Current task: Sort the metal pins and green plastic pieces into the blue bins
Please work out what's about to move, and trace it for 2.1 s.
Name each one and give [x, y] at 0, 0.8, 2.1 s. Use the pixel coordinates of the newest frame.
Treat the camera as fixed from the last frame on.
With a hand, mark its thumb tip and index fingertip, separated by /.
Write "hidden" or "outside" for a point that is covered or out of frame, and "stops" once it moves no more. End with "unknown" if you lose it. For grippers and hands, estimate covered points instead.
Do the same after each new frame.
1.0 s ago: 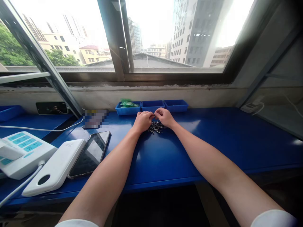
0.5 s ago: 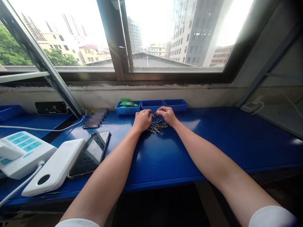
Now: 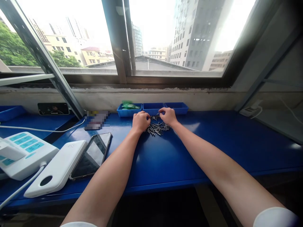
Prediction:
right hand: [161, 113]/[158, 112] [159, 111]/[158, 108] [157, 122]/[153, 119]

